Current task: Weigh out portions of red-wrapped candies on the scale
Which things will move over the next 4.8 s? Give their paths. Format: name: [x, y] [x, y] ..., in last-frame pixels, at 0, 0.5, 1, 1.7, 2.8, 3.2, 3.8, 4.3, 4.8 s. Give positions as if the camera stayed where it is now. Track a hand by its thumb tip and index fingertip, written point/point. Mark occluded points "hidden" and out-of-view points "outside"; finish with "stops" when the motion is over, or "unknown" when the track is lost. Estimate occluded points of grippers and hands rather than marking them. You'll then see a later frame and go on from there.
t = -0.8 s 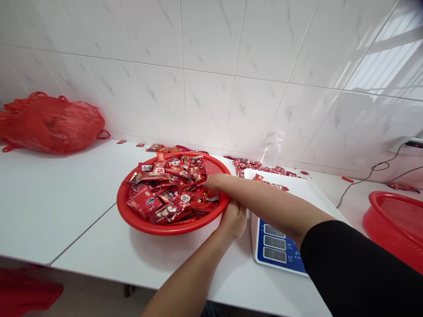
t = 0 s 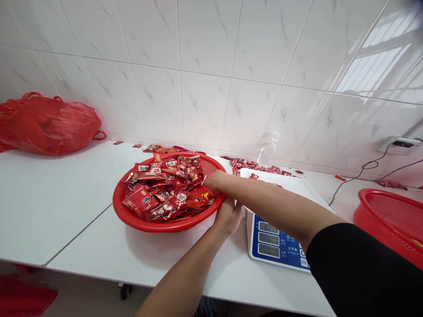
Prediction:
small red wrapped candy: hidden [245, 170] [259, 175] [259, 175] hidden hidden hidden hidden hidden
right hand: [216, 196]/[214, 194] [252, 174]/[247, 173] [289, 181]/[282, 178] [288, 195]/[279, 187] [265, 178]/[256, 173] [261, 172]/[251, 170] [277, 180]/[270, 176] [253, 190]/[250, 175] [251, 191]/[247, 178]

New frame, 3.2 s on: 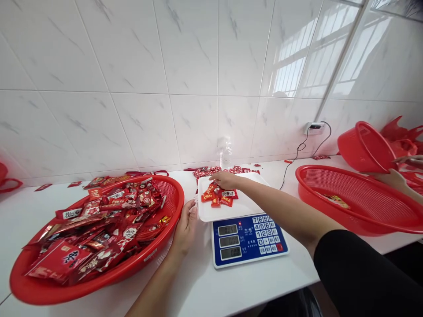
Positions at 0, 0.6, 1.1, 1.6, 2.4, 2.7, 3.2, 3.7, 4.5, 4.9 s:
handful of small red candies: [217, 195] [217, 195] [214, 195] [214, 195] [218, 182] [225, 172] [285, 152] [336, 162] hidden hidden
few small red candies: hidden hidden hidden hidden [219, 194] [219, 194] [219, 194] [219, 194] [208, 198] [212, 194]
right hand: [218, 182]/[209, 182] [231, 187]/[226, 183] [210, 203]/[207, 188] [209, 205]/[206, 191] [214, 185]/[214, 180] [219, 173]/[221, 173] [277, 145]/[279, 152] [328, 158]/[331, 164] [197, 203]/[199, 190] [205, 197]/[209, 193]

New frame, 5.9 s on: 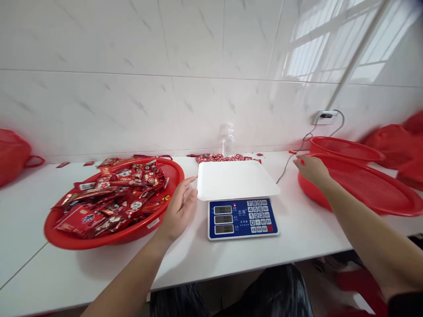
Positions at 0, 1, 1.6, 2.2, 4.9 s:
left hand: [195, 191]/[195, 179] [162, 197]/[163, 187] [169, 207]/[171, 188] [168, 206]/[175, 198] [170, 179]/[168, 172]

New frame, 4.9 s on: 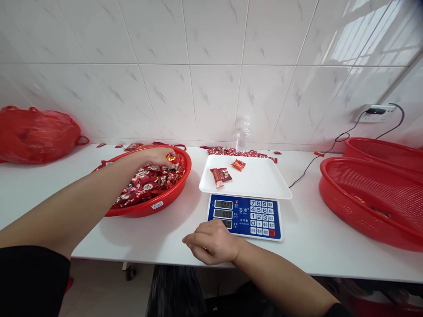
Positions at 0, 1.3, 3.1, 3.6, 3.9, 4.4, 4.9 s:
red and yellow candy packet: [171, 158] [238, 163] [235, 167] stops
dark red candy packet: hidden hidden hidden [176, 177] [174, 173] [193, 149] [221, 161]
left hand: [176, 167]/[175, 159] [245, 168]/[242, 162] unknown

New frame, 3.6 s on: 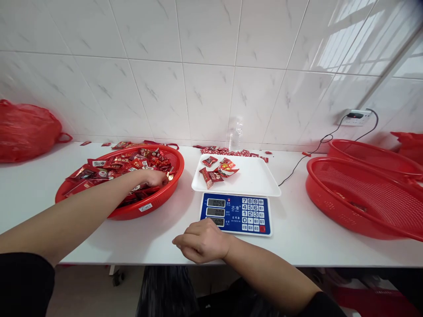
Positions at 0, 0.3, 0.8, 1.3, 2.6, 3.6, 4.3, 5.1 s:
dark red candy packet: [168, 177] [166, 173] [186, 149] [214, 161] [208, 163] hidden hidden hidden
bunch of red candy packets: [215, 173] [215, 173] [215, 173] [215, 173] [215, 173] [211, 167] [216, 169] [232, 159]
left hand: [157, 191]/[162, 189] [161, 181]/[165, 179] [186, 151]/[186, 149] [223, 160]/[220, 153] [188, 184]/[193, 177] [180, 181]/[186, 174] [183, 180]/[188, 175] [185, 181]/[190, 177]
right hand: [181, 247]/[175, 244] [181, 247]/[174, 244] [181, 246]/[174, 243] [180, 248]/[173, 243] [175, 266]/[169, 260] [201, 176]/[209, 160] [210, 171]/[213, 169] [226, 144]/[229, 146]

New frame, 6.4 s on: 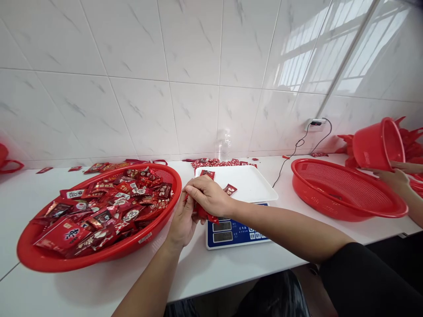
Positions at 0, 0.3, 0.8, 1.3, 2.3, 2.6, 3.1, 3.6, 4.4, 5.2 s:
bunch of red candy packets: [204, 210] [201, 213] [192, 201] [190, 201] [205, 201] [204, 198] [232, 180] [270, 167] [305, 170] [375, 144]
few dark red candy packets: [208, 175] [208, 175] [208, 175] [198, 179] [201, 182] hidden hidden hidden hidden hidden
left hand: [192, 195]/[198, 189] [190, 193]/[198, 191] [183, 192]/[187, 186] [183, 191]/[188, 187] [196, 201]/[193, 195] [201, 201]/[197, 192] [233, 188]/[225, 165] [218, 200]/[216, 178] [206, 197]/[204, 181] [205, 195]/[204, 181]
right hand: [185, 188]/[185, 200] [182, 192]/[178, 194] [207, 190]/[207, 171] [196, 187]/[195, 176] [207, 181]/[203, 193] [197, 187]/[201, 194] [222, 173]/[219, 170] [268, 155]/[265, 158] [300, 161]/[306, 163] [360, 138]/[369, 139]

